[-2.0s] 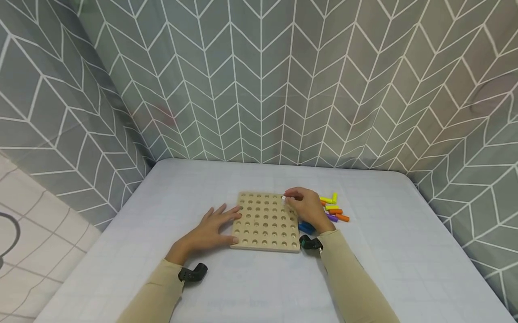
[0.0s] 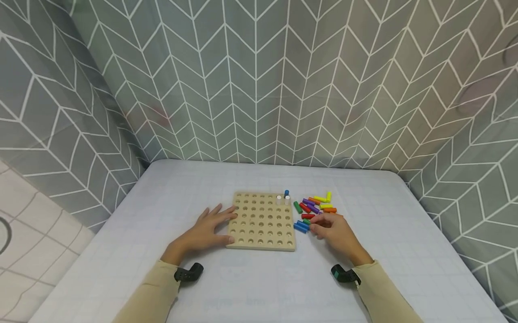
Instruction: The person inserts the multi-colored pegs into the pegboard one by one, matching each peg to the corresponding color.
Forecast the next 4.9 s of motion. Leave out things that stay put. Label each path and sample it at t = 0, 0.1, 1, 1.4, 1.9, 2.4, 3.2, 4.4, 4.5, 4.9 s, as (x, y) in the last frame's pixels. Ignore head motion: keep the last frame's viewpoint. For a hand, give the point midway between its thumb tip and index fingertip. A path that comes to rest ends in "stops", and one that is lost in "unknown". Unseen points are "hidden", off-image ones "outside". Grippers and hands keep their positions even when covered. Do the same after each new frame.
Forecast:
blue peg: (303, 224) (303, 224) (303, 224) (303, 224) (303, 224) (295, 221) (297, 219) (295, 185) (292, 184) (284, 184)
right hand: (309, 227) (309, 229) (301, 229) (300, 230) (298, 232) (294, 232) (298, 220) (296, 181) (294, 180) (285, 180)

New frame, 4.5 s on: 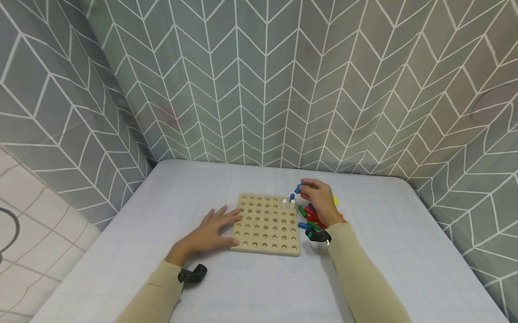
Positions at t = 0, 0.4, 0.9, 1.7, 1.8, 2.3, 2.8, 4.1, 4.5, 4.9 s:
blue peg: (299, 188) (290, 188) (287, 192) (285, 194) stops
right hand: (300, 184) (292, 184) (286, 188) (284, 192) (282, 192) (282, 194) (281, 195) (310, 202) (312, 209) (318, 218)

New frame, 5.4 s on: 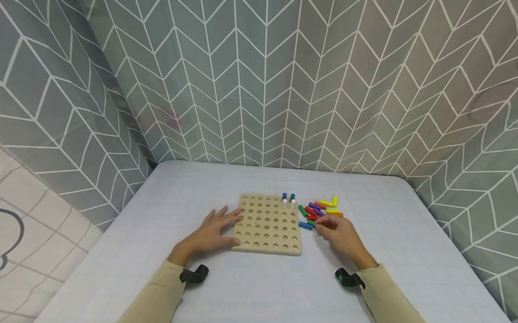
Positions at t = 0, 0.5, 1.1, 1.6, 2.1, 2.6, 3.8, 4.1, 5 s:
blue peg: (305, 226) (305, 226) (305, 226) (305, 226) (302, 224) (303, 216) (297, 198) (295, 195) (289, 188)
right hand: (316, 227) (313, 228) (308, 228) (304, 227) (302, 228) (304, 218) (296, 196) (294, 193) (287, 186)

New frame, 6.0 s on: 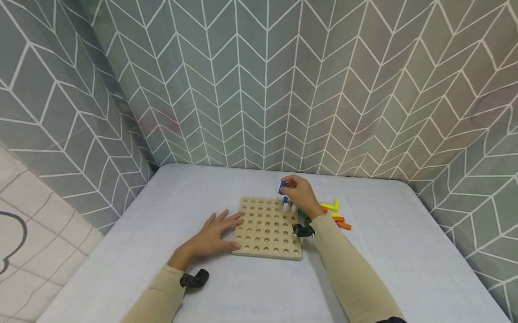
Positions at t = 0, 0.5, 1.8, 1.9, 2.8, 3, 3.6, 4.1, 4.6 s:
blue peg: (282, 188) (278, 194) (277, 199) stops
right hand: (279, 186) (277, 193) (275, 197) (275, 197) (302, 193) (306, 195) (321, 207) (327, 218) (329, 225)

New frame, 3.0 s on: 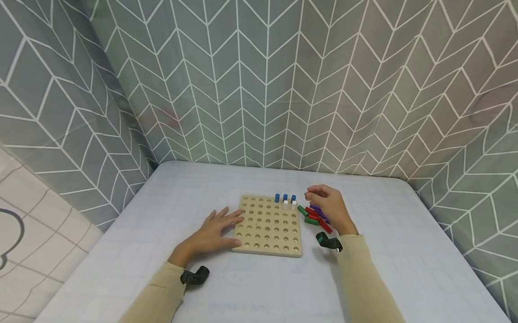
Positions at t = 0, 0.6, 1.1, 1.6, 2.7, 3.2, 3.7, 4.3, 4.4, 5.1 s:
red peg: (326, 227) (326, 227) (326, 227) (326, 227) (325, 225) (326, 224) (325, 220) (323, 216) (322, 215) (318, 208)
right hand: (307, 193) (321, 204) (328, 215) (329, 222) (325, 228) (326, 223) (326, 217) (323, 213) (323, 212) (318, 207)

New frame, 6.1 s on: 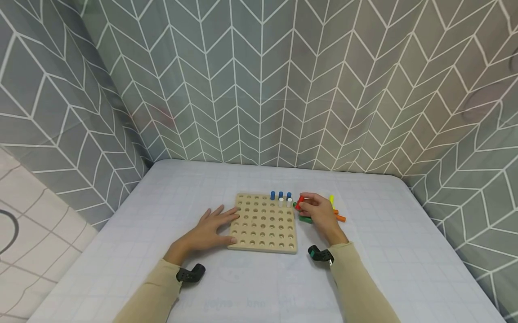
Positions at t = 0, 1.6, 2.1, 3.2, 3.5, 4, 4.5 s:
red peg: (300, 203) (292, 208) stops
right hand: (300, 201) (292, 207) (291, 207) (290, 209) (290, 209) (293, 207) (313, 204)

